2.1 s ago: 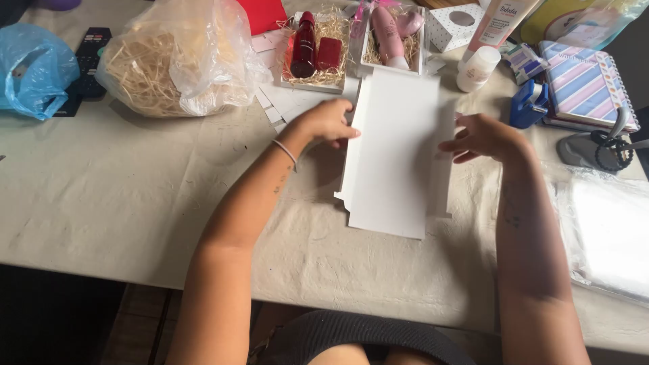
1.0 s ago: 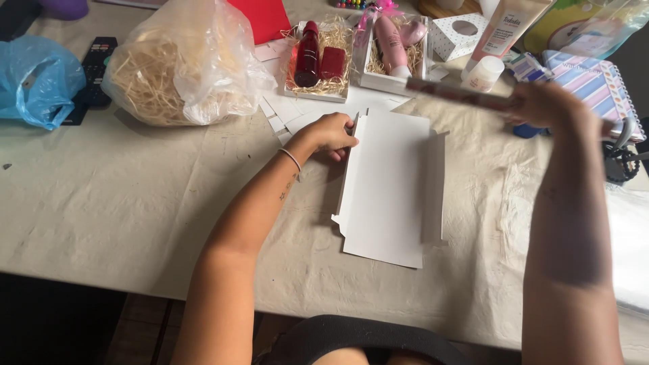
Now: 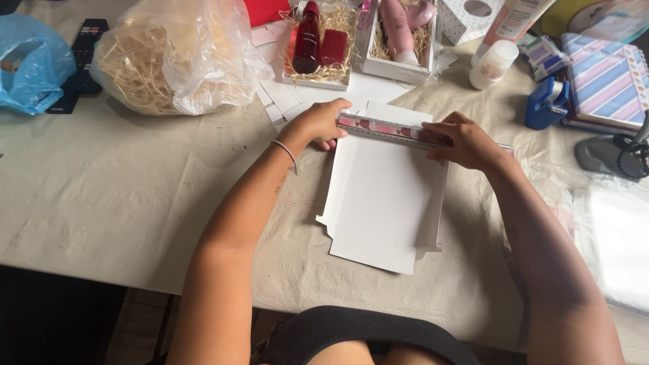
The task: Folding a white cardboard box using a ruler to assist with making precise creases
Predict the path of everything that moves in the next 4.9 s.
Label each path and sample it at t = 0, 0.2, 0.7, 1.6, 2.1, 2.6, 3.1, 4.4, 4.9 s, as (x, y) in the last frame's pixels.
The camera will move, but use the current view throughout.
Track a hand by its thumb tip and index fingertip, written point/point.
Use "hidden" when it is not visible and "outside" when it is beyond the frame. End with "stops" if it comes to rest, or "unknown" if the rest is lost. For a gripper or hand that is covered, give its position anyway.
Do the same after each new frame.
left hand: (342, 135)/(346, 108) (345, 136)/(352, 111) (336, 171)/(349, 110) (404, 186)/(393, 135) stops
right hand: (428, 155)/(425, 125) (427, 157)/(429, 130) (433, 187)/(453, 123) (425, 193)/(432, 134) (435, 188)/(442, 138) (435, 108)/(428, 102) (408, 102)/(406, 105) (383, 93)/(393, 115) (378, 85)/(390, 104)

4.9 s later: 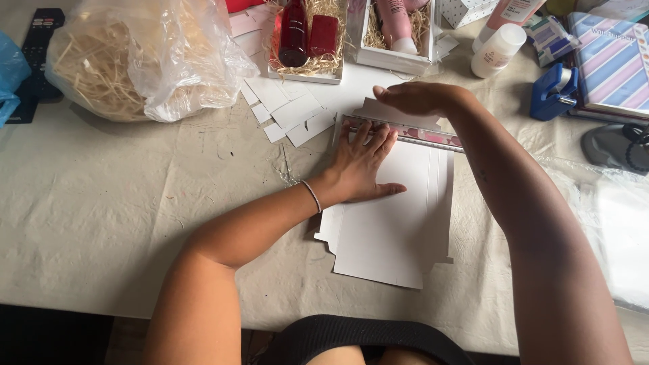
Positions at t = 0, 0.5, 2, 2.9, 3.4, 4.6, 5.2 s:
pink patterned ruler: (430, 137) (430, 136) (442, 141) (435, 139) (437, 139) (439, 129) (439, 129)
left hand: (403, 190)/(392, 133) (404, 189)/(392, 132) (407, 188)/(390, 132) (404, 191)/(395, 135) (411, 191)/(399, 141) (417, 186)/(402, 127) (415, 183)/(402, 126)
right hand: (373, 81)/(385, 100) (376, 80)/(386, 97) (344, 116)/(353, 101) (411, 144)/(426, 117) (412, 105)/(408, 95) (417, 102)/(413, 105) (392, 100)/(391, 101)

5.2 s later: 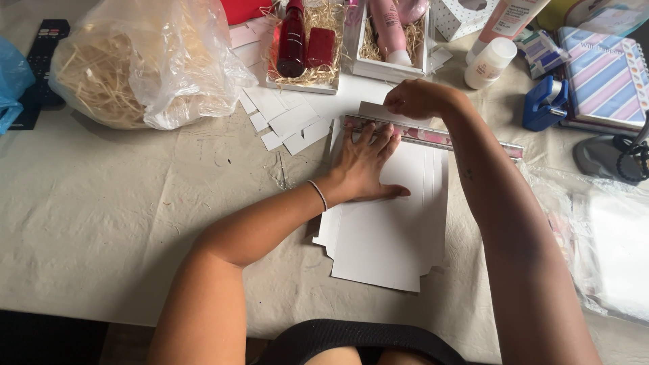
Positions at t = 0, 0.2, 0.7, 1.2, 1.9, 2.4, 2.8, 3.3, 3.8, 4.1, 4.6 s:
pink patterned ruler: (433, 138) (433, 139) (432, 139) (431, 139) (430, 139) (431, 140) (437, 153) stops
left hand: (410, 191)/(397, 135) (408, 191)/(397, 135) (408, 191)/(398, 135) (408, 191)/(398, 134) (409, 191)/(397, 135) (407, 194)/(396, 136) (408, 200)/(403, 163) (376, 127)/(383, 115) (374, 124)/(374, 134) (375, 129)/(379, 134) (370, 129)/(365, 129)
right hand: (388, 110)/(387, 111) (390, 109)/(387, 108) (388, 112)/(385, 113) (383, 113)/(389, 118) (385, 99)/(381, 103) (412, 121)/(409, 124) (430, 126)/(429, 104) (420, 126)/(407, 119) (390, 152)/(402, 132) (383, 156)/(398, 128) (416, 161)/(424, 131)

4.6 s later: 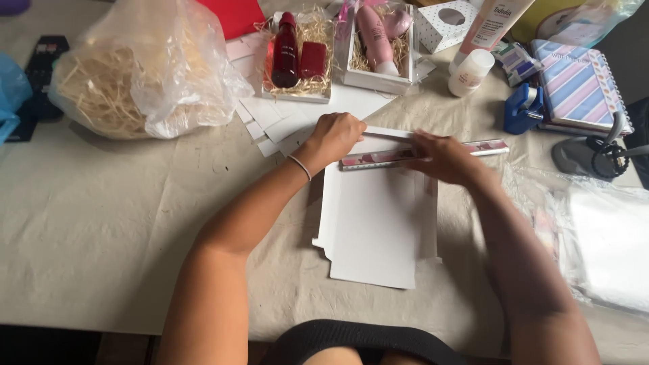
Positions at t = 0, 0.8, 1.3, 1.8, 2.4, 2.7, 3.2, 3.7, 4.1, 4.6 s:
white cardboard box blank: (378, 208) (385, 218) (383, 221) stops
pink patterned ruler: (425, 155) (416, 144) (408, 147) stops
left hand: (360, 137)/(355, 137) (359, 120)/(357, 126) (350, 146)/(355, 130) (351, 140)/(356, 127) (348, 146)/(353, 130) (349, 142)/(352, 128) stops
right hand: (405, 165)/(412, 137) (418, 150)/(417, 129) (408, 147)/(411, 133) (412, 142)/(412, 131) (411, 140)/(410, 135) (411, 139)/(411, 134) (409, 139)/(405, 131) (406, 137)/(402, 131) (406, 136)/(400, 128) (406, 136)/(395, 129)

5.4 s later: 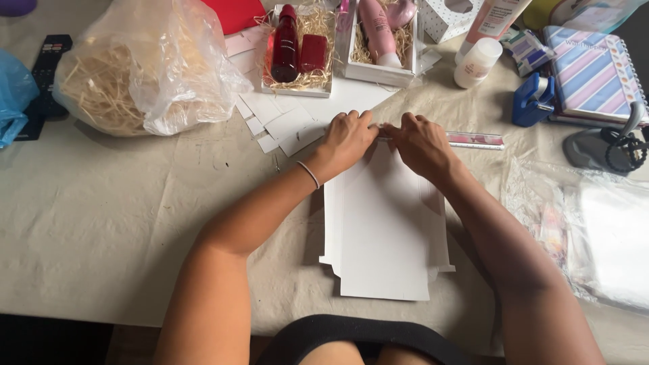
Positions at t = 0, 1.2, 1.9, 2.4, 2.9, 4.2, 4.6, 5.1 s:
pink patterned ruler: (418, 137) (421, 136) (418, 136) (417, 136) (419, 135) (443, 117) stops
left hand: (370, 130)/(367, 135) (364, 131)/(365, 128) (364, 131)/(377, 125) (366, 132)/(378, 131) (359, 137)/(347, 129) (368, 155)/(366, 126) (377, 142)/(386, 126) (363, 138)/(382, 116)
right hand: (396, 142)/(390, 137) (411, 143)/(408, 135) (401, 142)/(394, 136) (386, 141)/(379, 126) (428, 141)/(422, 122) (392, 154)/(392, 129) (384, 159)/(381, 124) (382, 158)/(387, 131)

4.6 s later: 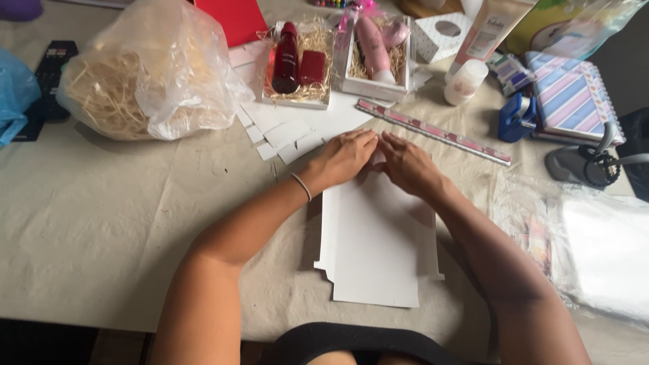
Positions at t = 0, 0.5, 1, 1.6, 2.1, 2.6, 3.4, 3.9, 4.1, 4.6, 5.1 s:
left hand: (370, 154)/(379, 139) (357, 149)/(376, 129) (356, 154)/(361, 123) (370, 170)/(357, 131) (377, 169)/(371, 130) (375, 172)/(365, 122) (374, 161)/(367, 144) (360, 136)/(360, 142) (358, 136)/(359, 145) (356, 144)/(357, 153) (359, 154)/(360, 159)
right hand: (377, 170)/(374, 136) (375, 169)/(380, 143) (373, 170)/(388, 134) (374, 168)/(404, 125) (379, 168)/(393, 117) (376, 170)/(396, 117) (378, 167)/(386, 122) (383, 153)/(386, 129) (384, 154)/(382, 130) (386, 149)/(380, 134) (386, 158)/(382, 131)

